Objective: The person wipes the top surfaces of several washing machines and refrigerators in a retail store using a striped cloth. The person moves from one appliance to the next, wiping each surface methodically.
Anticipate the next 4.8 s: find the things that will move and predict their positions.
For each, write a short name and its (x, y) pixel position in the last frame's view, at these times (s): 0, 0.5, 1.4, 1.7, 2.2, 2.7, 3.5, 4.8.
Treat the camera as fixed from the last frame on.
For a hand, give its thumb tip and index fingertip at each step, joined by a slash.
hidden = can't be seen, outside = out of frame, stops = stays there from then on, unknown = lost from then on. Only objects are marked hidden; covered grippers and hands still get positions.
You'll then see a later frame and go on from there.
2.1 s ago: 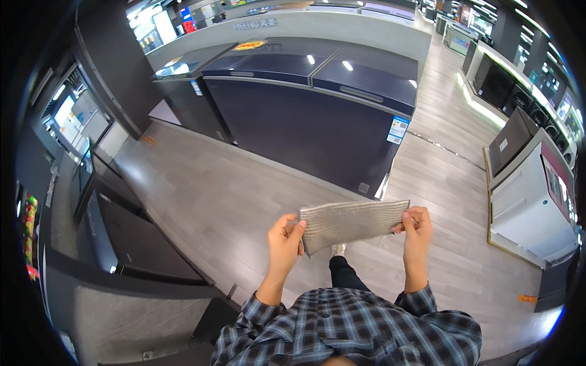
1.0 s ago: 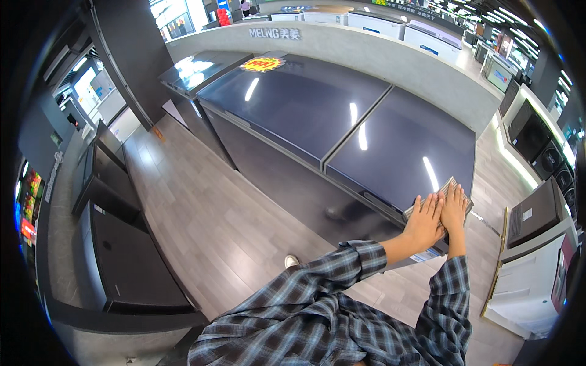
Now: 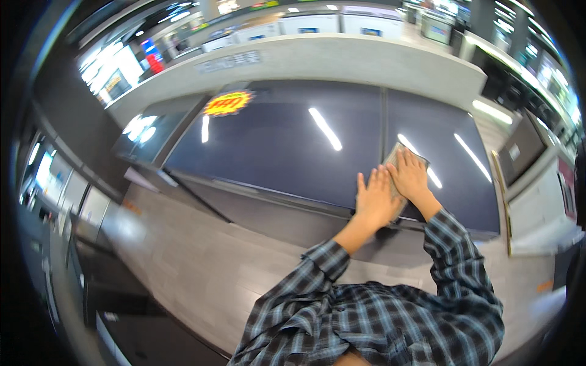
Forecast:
striped cloth: (396, 179) (382, 179) (389, 120) (387, 109) (386, 95) (394, 95) (441, 110) (450, 206)
left hand: (398, 196)/(384, 170) (383, 181)/(375, 161) (390, 121)/(388, 110) (389, 111)/(386, 100) (387, 94)/(379, 87) (388, 95)/(383, 92) (437, 123)/(433, 111) (436, 245)/(434, 220)
right hand: (390, 166)/(401, 151) (391, 183)/(399, 164) (393, 120)/(398, 111) (391, 109)/(396, 100) (393, 93)/(399, 93) (400, 98)/(407, 93) unknown

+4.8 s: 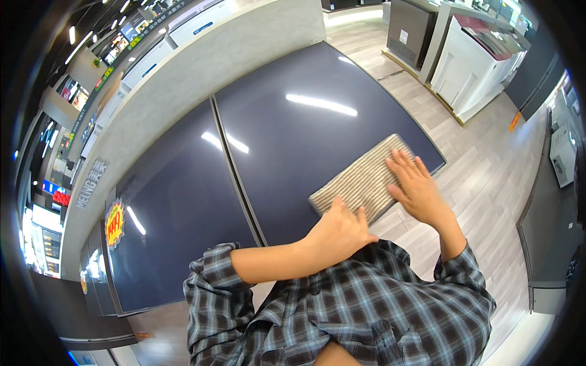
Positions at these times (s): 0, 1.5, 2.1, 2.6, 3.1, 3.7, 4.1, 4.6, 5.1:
striped cloth: (364, 184) (316, 76) (308, 69) (264, 81) (216, 106) (220, 145) (244, 211) (215, 254) (204, 244)
left hand: (373, 243)/(354, 214) (328, 88)/(319, 71) (319, 77)/(310, 63) (257, 81)/(257, 77) (203, 117)/(202, 107) (205, 162)/(202, 145) (232, 230)/(219, 206) (208, 269)/(196, 247) (196, 251)/(185, 231)
right hand: (392, 185)/(391, 159) (325, 74)/(330, 60) (316, 62)/(319, 51) (270, 75)/(282, 64) (228, 106)/(232, 91) (238, 150)/(238, 127) (279, 230)/(266, 191) (243, 280)/(233, 242) (201, 258)/(193, 229)

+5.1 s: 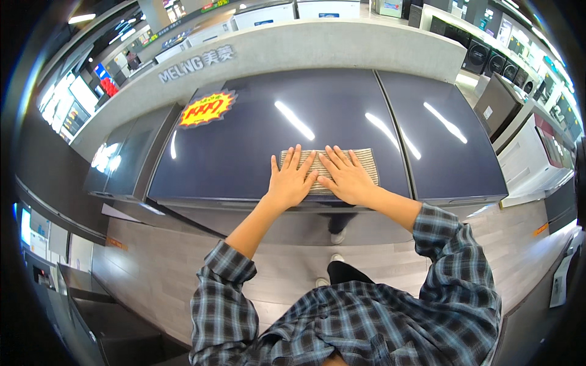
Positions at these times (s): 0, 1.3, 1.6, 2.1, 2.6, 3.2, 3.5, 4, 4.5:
striped cloth: (328, 170) (313, 84) (313, 84) (267, 86) (270, 91) (264, 126) (256, 161) (249, 181) (249, 183)
left hand: (316, 172)/(312, 150) (308, 83)/(304, 73) unknown
right hand: (320, 180)/(323, 153) (309, 84)/(313, 74) (307, 82)/(312, 73) (261, 86)/(265, 77) (265, 92)/(269, 82) (260, 131)/(266, 114) (247, 168)/(254, 146) (239, 190)/(246, 166) (239, 190)/(246, 166)

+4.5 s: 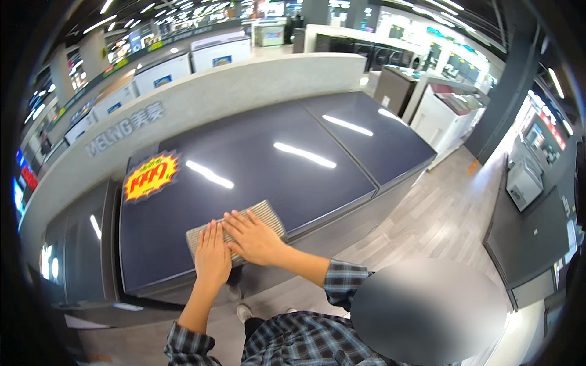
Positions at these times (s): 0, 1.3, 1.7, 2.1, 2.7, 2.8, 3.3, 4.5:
striped cloth: (236, 235) (150, 211) (147, 213) (151, 213) (148, 208) (150, 207) (153, 182) (153, 157)
left hand: (226, 245)/(218, 225) (146, 216)/(141, 200) (144, 212)/(139, 200) (144, 214)/(141, 203) (144, 214)/(141, 207) (146, 214)/(143, 207) (153, 196)/(148, 180) (155, 164)/(150, 154)
right hand: (231, 244)/(227, 220) (147, 216)/(146, 199) (153, 205)/(152, 190) (161, 205)/(160, 196) (160, 205)/(157, 195) (159, 207)/(158, 194) (159, 191)/(163, 174) (158, 161)/(162, 148)

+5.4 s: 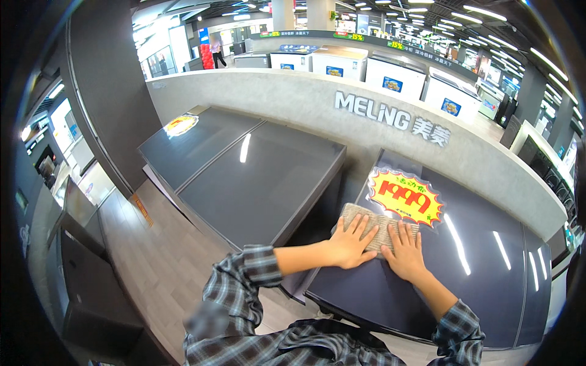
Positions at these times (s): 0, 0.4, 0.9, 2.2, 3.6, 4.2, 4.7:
striped cloth: (378, 231) (336, 295) (345, 282) (486, 338) (475, 338) (480, 336) (432, 331)
left hand: (374, 255)/(375, 227) (340, 321)/(331, 298) (328, 308)/(320, 283) outside/(471, 356) outside/(456, 362) outside/(453, 363) unknown
right hand: (383, 249)/(393, 226) (357, 303)/(344, 279) (321, 298)/(328, 268) (481, 352)/(498, 328) (475, 354)/(491, 327) (474, 358)/(496, 329) (422, 349)/(453, 316)

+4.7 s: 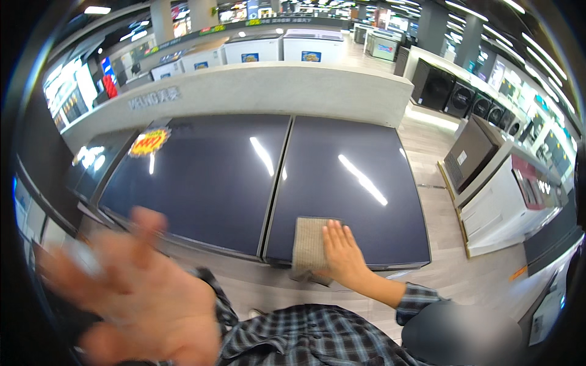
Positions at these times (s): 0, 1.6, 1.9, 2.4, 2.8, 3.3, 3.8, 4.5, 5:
striped cloth: (314, 249) (220, 237) (221, 219) (216, 208) (216, 219) (240, 230) (300, 231) (385, 234) (388, 243)
left hand: (178, 243)/(154, 205) (242, 252)/(226, 230) (227, 236)/(226, 213) (218, 216)/(222, 194) (217, 222)/(212, 199) (249, 238)/(244, 210) (308, 240)/(304, 210) unknown
right hand: (317, 271)/(326, 228) (237, 229)/(252, 227) (226, 219)/(237, 198) (223, 211)/(236, 192) (222, 224)/(237, 204) (250, 238)/(266, 215) (311, 240)/(327, 217) (396, 242)/(411, 226) (397, 253)/(413, 236)

